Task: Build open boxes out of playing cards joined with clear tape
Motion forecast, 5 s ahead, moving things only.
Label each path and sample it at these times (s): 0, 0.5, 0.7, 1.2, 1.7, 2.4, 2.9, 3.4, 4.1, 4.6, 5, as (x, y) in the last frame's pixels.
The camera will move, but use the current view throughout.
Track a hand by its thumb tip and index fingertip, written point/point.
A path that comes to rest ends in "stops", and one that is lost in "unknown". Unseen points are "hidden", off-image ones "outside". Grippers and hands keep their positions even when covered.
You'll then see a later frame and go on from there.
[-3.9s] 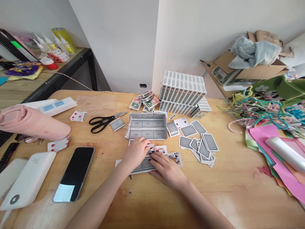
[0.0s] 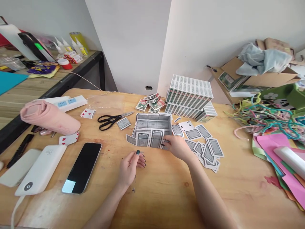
strip of taped playing cards: (149, 142) (149, 143) (147, 142) (156, 143) (155, 147) (164, 161) (165, 162) (165, 164) (165, 161) (164, 161) (156, 151)
blue-backed playing card: (156, 138) (157, 140) (157, 140) (162, 148) (162, 152) (171, 159) (170, 160) (169, 162) (169, 159) (168, 158) (161, 146)
blue-backed playing card: (142, 139) (143, 139) (142, 134) (164, 133) (163, 134) (165, 141) (162, 145) (159, 149) (160, 146) (157, 146) (148, 139)
left hand: (140, 152)/(144, 158) (143, 150)/(143, 151) (145, 153)/(146, 150) (149, 140)/(153, 136) (154, 131)/(156, 131) (167, 141)/(168, 136) (161, 136)/(162, 134) (154, 141)/(154, 142) (151, 143)/(154, 147) (148, 142)/(147, 141) (141, 138)/(139, 132)
right hand: (166, 143)/(163, 144) (166, 147)/(160, 145) (160, 151)/(155, 143) (172, 129)/(170, 128) (174, 132)/(173, 135) (170, 133)/(171, 138) (165, 137)/(173, 143) (162, 139)/(169, 145) (164, 136)/(169, 141) (163, 138)/(166, 143) (166, 139)/(166, 130)

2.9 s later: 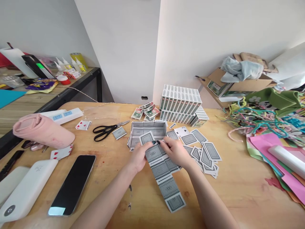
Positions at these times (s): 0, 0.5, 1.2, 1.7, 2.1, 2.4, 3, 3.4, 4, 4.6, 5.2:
strip of taped playing cards: (162, 170) (162, 172) (162, 169) (161, 169) (153, 159) (148, 155) (145, 148) (146, 149) (147, 151) (149, 155) (147, 156)
blue-backed playing card: (167, 167) (167, 169) (166, 166) (165, 165) (157, 154) (155, 150) (150, 142) (149, 143) (150, 145) (158, 149) (155, 153)
blue-backed playing card: (158, 151) (155, 156) (156, 153) (154, 154) (145, 147) (140, 146) (136, 141) (135, 144) (137, 148) (141, 149) (142, 144)
left hand: (156, 142)/(157, 140) (150, 148)/(150, 149) (147, 151)/(150, 155) (144, 150)/(143, 149) (136, 146)/(135, 141) (132, 146)/(130, 140) (129, 144)/(126, 142) (127, 147)/(126, 145) (130, 154)/(126, 157) (133, 151)/(132, 147) (147, 155)/(149, 153)
right hand: (161, 143)/(169, 149) (158, 145)/(166, 152) (160, 142)/(166, 148) (159, 144)/(163, 150) (162, 146)/(161, 137) (166, 159)/(165, 153) (171, 154)/(170, 153) (170, 151)/(175, 152) (172, 150)/(174, 153) (163, 153)/(169, 158) (158, 143)/(164, 145)

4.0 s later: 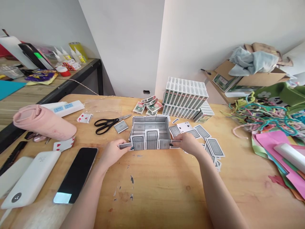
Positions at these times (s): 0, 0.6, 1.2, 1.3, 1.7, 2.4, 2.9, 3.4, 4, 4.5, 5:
strip of taped playing cards: (149, 145) (151, 149) (149, 150) (149, 150) (141, 157) (144, 160) (148, 170) (154, 170) (149, 169) (129, 164) (134, 163)
blue-backed playing card: (152, 139) (161, 143) (157, 147) (157, 147) (153, 151) (165, 139) (154, 151) (159, 152) (178, 134) (185, 136) (185, 136)
blue-backed playing card: (138, 142) (144, 143) (144, 138) (144, 138) (139, 139) (142, 141) (146, 144) (153, 144) (167, 134) (182, 131) (182, 131)
left hand: (131, 148)/(128, 151) (134, 145)/(134, 141) (149, 149)/(151, 147) (150, 150)/(151, 148) (146, 150)/(148, 148) (148, 152)/(149, 150) (148, 147)/(153, 148) (151, 151)/(156, 150) (144, 152)/(149, 146) (122, 140)/(126, 140) (127, 141)/(131, 136)
right hand: (174, 144)/(176, 148) (165, 147)/(171, 153) (160, 137)/(166, 140) (161, 137)/(167, 140) (154, 148)/(159, 148) (168, 136)/(167, 139) (155, 148)/(156, 143) (160, 146)/(162, 145) (180, 131)/(180, 130) (185, 129)/(184, 126) (145, 149)/(144, 152)

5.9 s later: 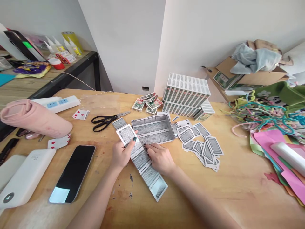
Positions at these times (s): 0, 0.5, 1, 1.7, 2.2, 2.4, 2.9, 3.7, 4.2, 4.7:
strip of taped playing cards: (142, 161) (137, 162) (144, 152) (145, 150) (147, 147) (149, 145) (149, 142) (149, 144) stops
left hand: (135, 139)/(136, 133) (122, 140)/(125, 145) (126, 139)/(129, 147) (131, 151)/(128, 142) (130, 146)/(127, 148) (126, 145)/(125, 146) (121, 145)/(121, 144) (121, 144)/(122, 142) (119, 140)/(119, 136) (118, 148)/(117, 155)
right hand: (152, 153)/(147, 156) (145, 150)/(145, 153) (151, 159)/(145, 157) (164, 152)/(158, 151) (164, 146)/(162, 145) (174, 144)/(170, 142) (178, 141)/(176, 140) (175, 140)/(175, 139) (172, 150)/(170, 150) (171, 153)/(173, 145)

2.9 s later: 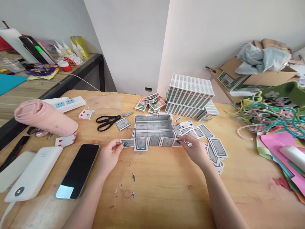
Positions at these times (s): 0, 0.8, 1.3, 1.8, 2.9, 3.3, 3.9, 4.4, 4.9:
strip of taped playing cards: (152, 142) (151, 144) (150, 145) (151, 146) (153, 144) (153, 143) (155, 146) (155, 146) (155, 150)
left hand: (124, 145)/(123, 144) (124, 143)/(124, 141) (122, 139)/(122, 135) (121, 147)/(120, 153) (132, 143)/(130, 140) (132, 142)/(131, 142) (134, 146)/(133, 142) (135, 145)/(135, 144) (138, 150)/(138, 145)
right hand: (181, 141)/(178, 141) (178, 141)/(177, 139) (174, 151)/(173, 150) (173, 154)/(176, 146) (174, 144)/(174, 144) (175, 143)/(175, 142) (175, 143)/(176, 144) (175, 143)/(177, 147) (184, 138)/(181, 140)

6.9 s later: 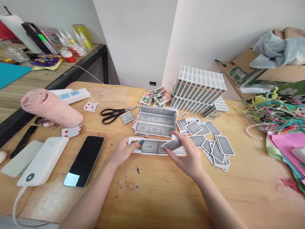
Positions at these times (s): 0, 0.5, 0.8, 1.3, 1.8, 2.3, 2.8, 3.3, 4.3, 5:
strip of taped playing cards: (157, 147) (159, 156) (151, 151) (152, 152) (153, 153) (154, 153) (156, 150) (158, 148) (173, 142) (172, 145)
blue-backed playing card: (172, 144) (202, 135) (164, 149) (145, 150) (148, 150) (145, 151) (174, 146) (194, 127) stops
left hand: (143, 142)/(145, 139) (139, 147)/(136, 153) (136, 144)/(134, 153) (137, 144)/(136, 154) (138, 145)/(136, 155) (139, 145)/(136, 154) (135, 144)/(135, 149) (134, 141)/(135, 140) (132, 136)/(135, 128) (148, 148)/(153, 145)
right hand: (167, 148)/(171, 132) (197, 139)/(200, 128) (161, 158)/(160, 140) (140, 159)/(143, 139) (145, 158)/(143, 147) (139, 163)/(143, 144) (168, 149)/(168, 131) (197, 135)/(201, 124) (169, 136)/(165, 136) (158, 137)/(157, 134)

